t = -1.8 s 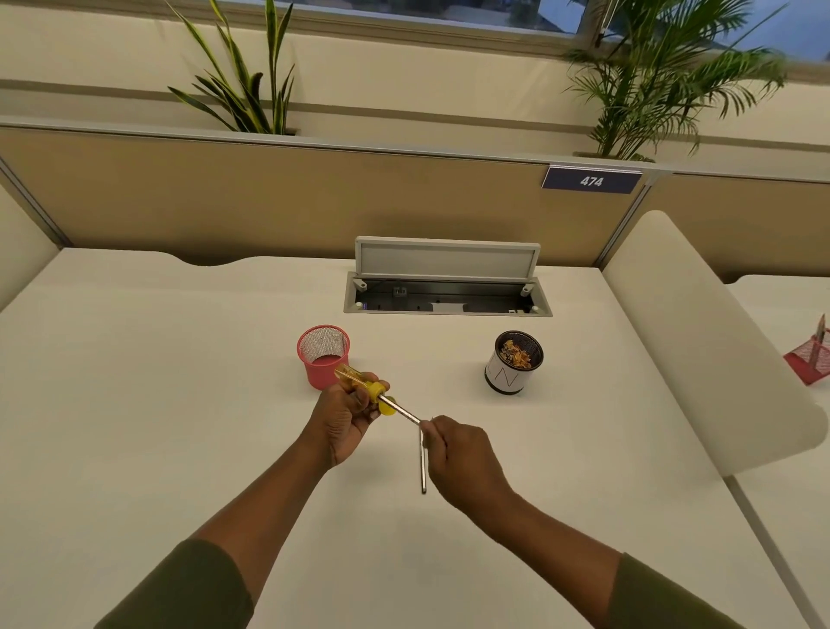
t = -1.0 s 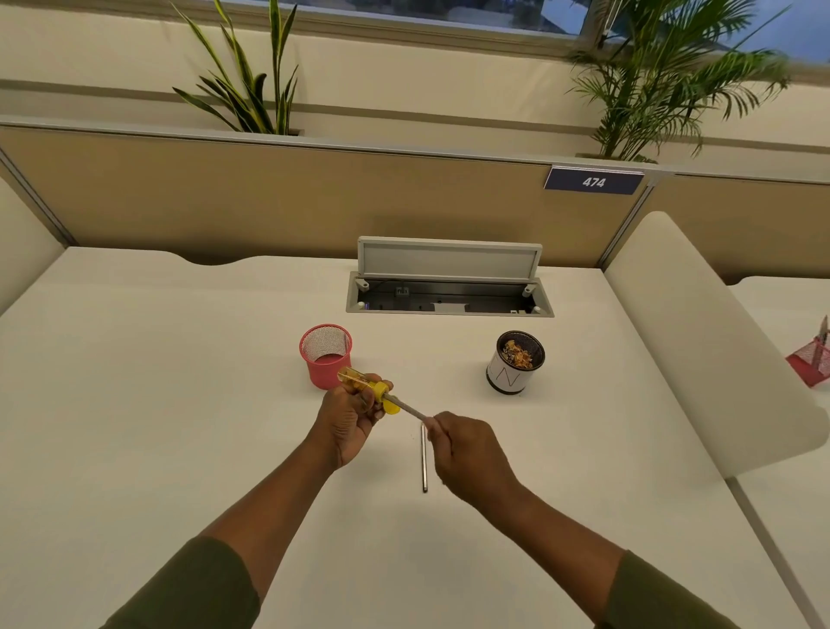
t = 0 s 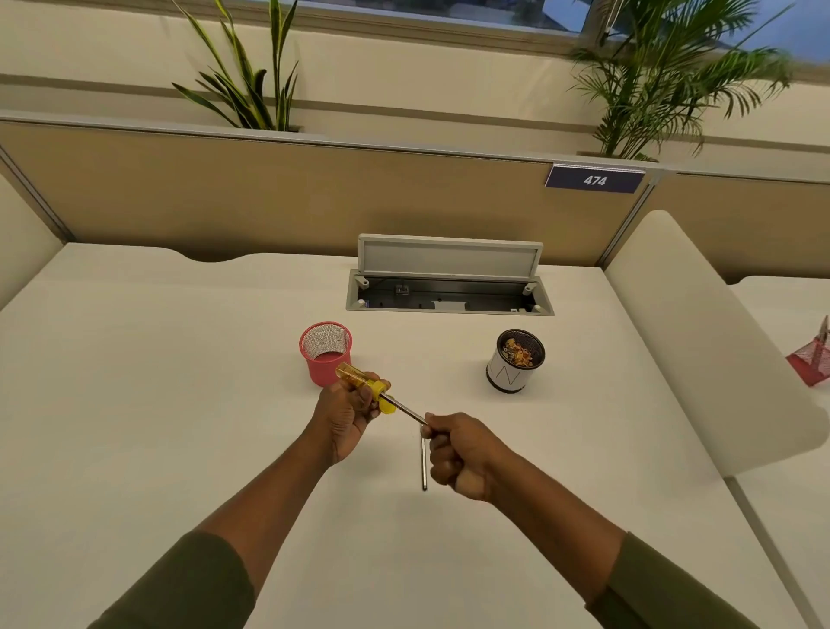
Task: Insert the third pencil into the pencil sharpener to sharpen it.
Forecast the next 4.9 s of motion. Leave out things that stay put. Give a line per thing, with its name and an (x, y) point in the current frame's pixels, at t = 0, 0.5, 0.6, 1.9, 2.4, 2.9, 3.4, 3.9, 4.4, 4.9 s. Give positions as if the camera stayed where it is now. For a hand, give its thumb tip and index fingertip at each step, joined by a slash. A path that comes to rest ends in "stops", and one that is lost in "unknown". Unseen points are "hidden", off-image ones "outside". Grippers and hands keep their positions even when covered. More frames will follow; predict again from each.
left hand: (374, 384)/(377, 379) (377, 388)/(381, 383) (377, 390)/(381, 383) (377, 390)/(381, 383) (382, 390)/(384, 381) (385, 389)/(388, 384) (383, 407)/(385, 387) (382, 422)/(384, 387) (372, 404)/(374, 379) (367, 399)/(368, 384)
right hand: (429, 417)/(426, 434) (428, 425)/(441, 439) (429, 412)/(431, 440) (428, 429)/(437, 434) (425, 421)/(418, 438) (424, 419)/(431, 441) (426, 428)/(434, 438) (427, 439)/(440, 442) (422, 420)/(432, 438) (433, 438)/(440, 449)

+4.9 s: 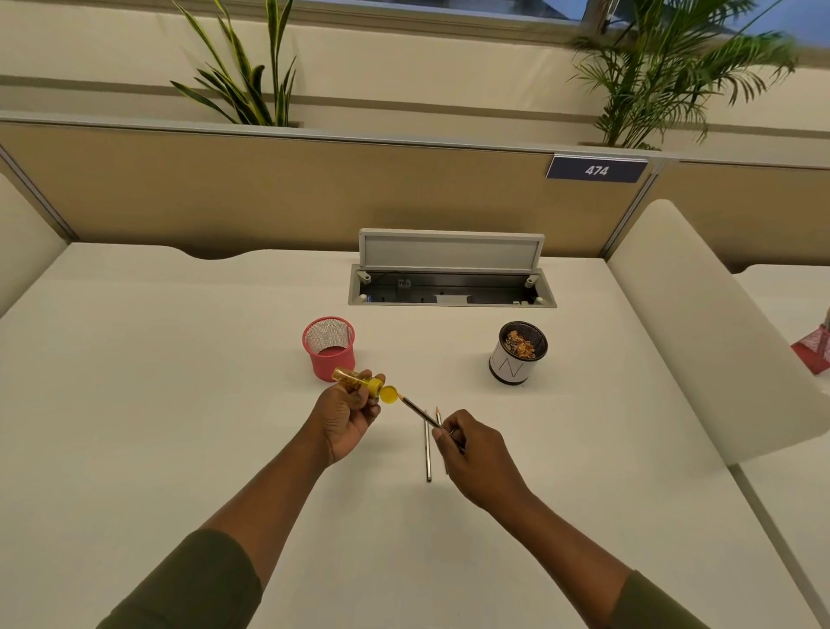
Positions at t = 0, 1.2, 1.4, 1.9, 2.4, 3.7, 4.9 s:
yellow translucent pencil sharpener: (357, 381) (372, 376) stops
black and silver pencil: (433, 423) (424, 412) (423, 416) (427, 407) stops
left hand: (370, 393)/(371, 377) (386, 385)/(388, 379) (384, 393)/(386, 379) (384, 386)/(385, 378) stops
right hand: (436, 430)/(443, 440) (424, 414)/(435, 434) (430, 412)/(427, 428) (433, 414)/(442, 416) (429, 404)/(421, 424) (424, 410)/(439, 428) (430, 409)/(428, 423)

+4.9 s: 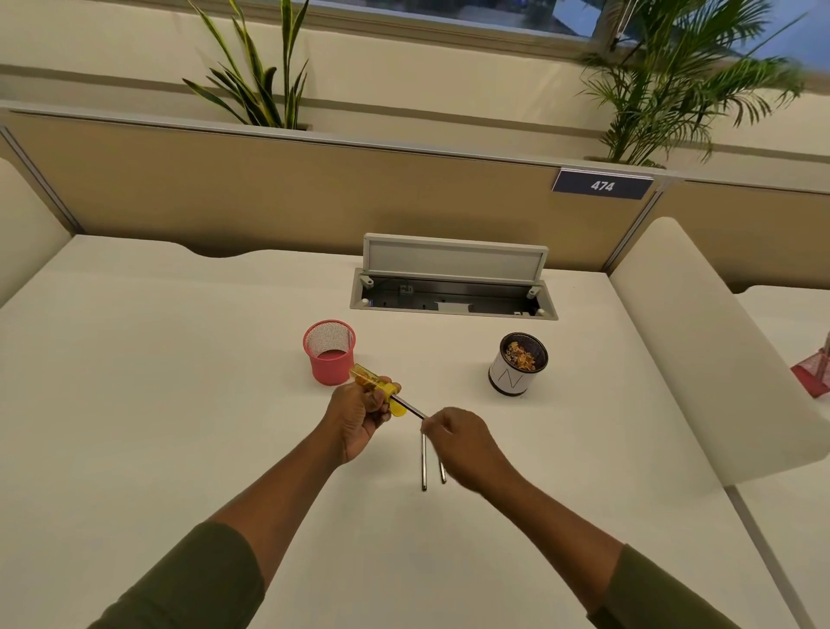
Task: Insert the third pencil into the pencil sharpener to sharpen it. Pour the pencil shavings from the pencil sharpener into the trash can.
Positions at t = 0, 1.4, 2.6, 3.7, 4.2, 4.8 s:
yellow translucent pencil sharpener: (372, 380) (373, 376) (358, 383) (364, 400) stops
black and silver pencil: (424, 418) (424, 420) (454, 433) (456, 445) hidden hidden
left hand: (388, 390)/(390, 384) (390, 391)/(391, 381) (372, 395)/(375, 383) (370, 404)/(381, 401) (367, 395)/(377, 394) (366, 397)/(371, 395)
right hand: (429, 417)/(426, 432) (429, 413)/(428, 429) (459, 439)/(453, 450) (454, 455)/(468, 458) (388, 407)/(383, 421) (383, 397)/(383, 399)

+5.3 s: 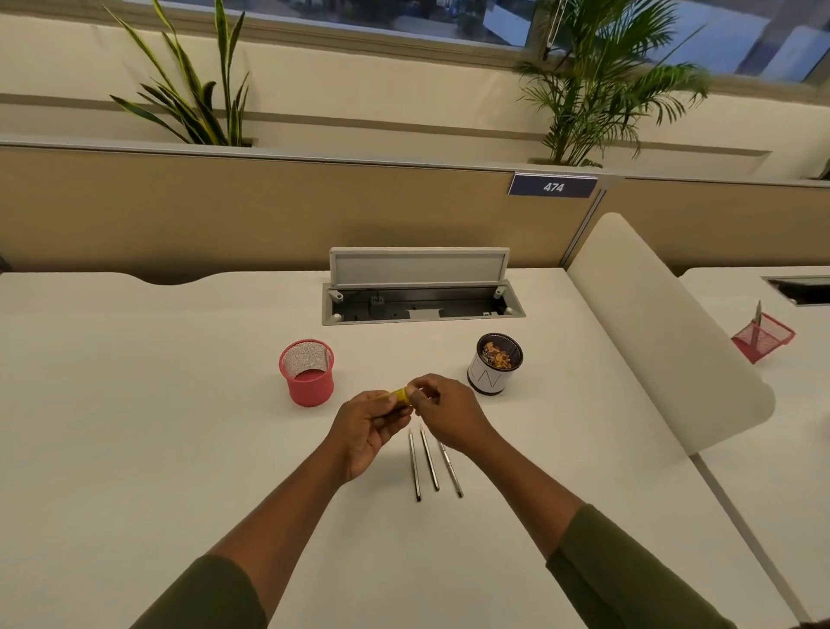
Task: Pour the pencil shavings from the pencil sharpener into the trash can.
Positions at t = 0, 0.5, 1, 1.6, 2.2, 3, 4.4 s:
yellow translucent pencil sharpener: (394, 397) (475, 341) (494, 330) (497, 330) (495, 331) (499, 323) (508, 315)
yellow sharpener cap: (403, 394) (458, 358) (501, 330) (518, 331) (512, 330) (519, 334) (521, 333)
left hand: (395, 399)/(400, 397) (478, 348)/(479, 345) (492, 338)/(493, 329) (499, 339)/(496, 326) (498, 344)/(496, 329) (501, 336)/(506, 324) (508, 328)/(504, 310)
right hand: (409, 386)/(408, 387) (477, 334)/(478, 336) (508, 324)/(500, 325) (521, 335)/(507, 323) (508, 333)/(505, 319) (527, 333)/(515, 324) (519, 336)/(516, 322)

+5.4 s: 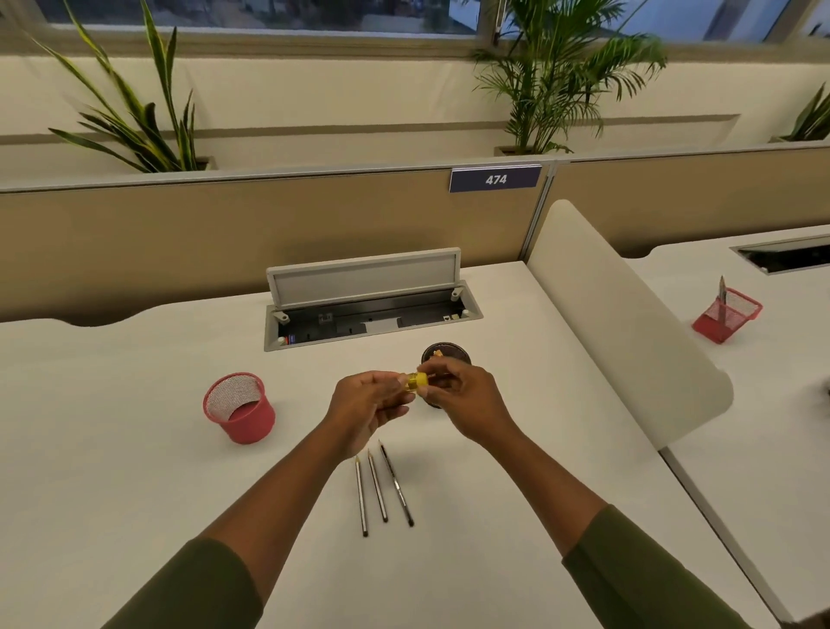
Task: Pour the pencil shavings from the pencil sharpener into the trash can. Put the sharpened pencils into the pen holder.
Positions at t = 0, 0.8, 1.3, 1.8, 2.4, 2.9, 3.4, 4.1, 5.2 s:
yellow translucent pencil sharpener: (407, 383) (350, 421) (404, 428) (419, 454) (414, 464) (410, 474) (410, 474) hidden hidden
yellow sharpener cap: (419, 380) (357, 412) (400, 428) (415, 450) (409, 453) (403, 456) (403, 456) hidden hidden
black and silver pencil: (397, 485) (397, 485) (397, 485) (397, 485) (381, 453) (382, 482) (368, 478) (246, 362) (252, 379)
black and silver pencil: (362, 497) (362, 497) (362, 497) (361, 496) (341, 502) (322, 491) (304, 487) (199, 380) (222, 394)
black and silver pencil: (377, 485) (377, 485) (377, 485) (377, 485) (377, 485) (374, 483) (361, 474) (242, 361) (232, 389)
left hand: (401, 379)/(405, 380) (356, 420)/(359, 406) (351, 462)/(353, 467) (371, 488)/(350, 482) (344, 497)/(329, 489) (322, 485)/(320, 486) (301, 483)/(302, 478) (194, 374)/(181, 344) (197, 385)/(205, 372)
right hand: (420, 388)/(419, 369) (360, 410)/(365, 397) (401, 432)/(406, 411) (412, 461)/(427, 445) (388, 472)/(385, 462) (377, 477)/(378, 479) (367, 480)/(367, 484) (237, 356)/(243, 353) (240, 381)/(246, 373)

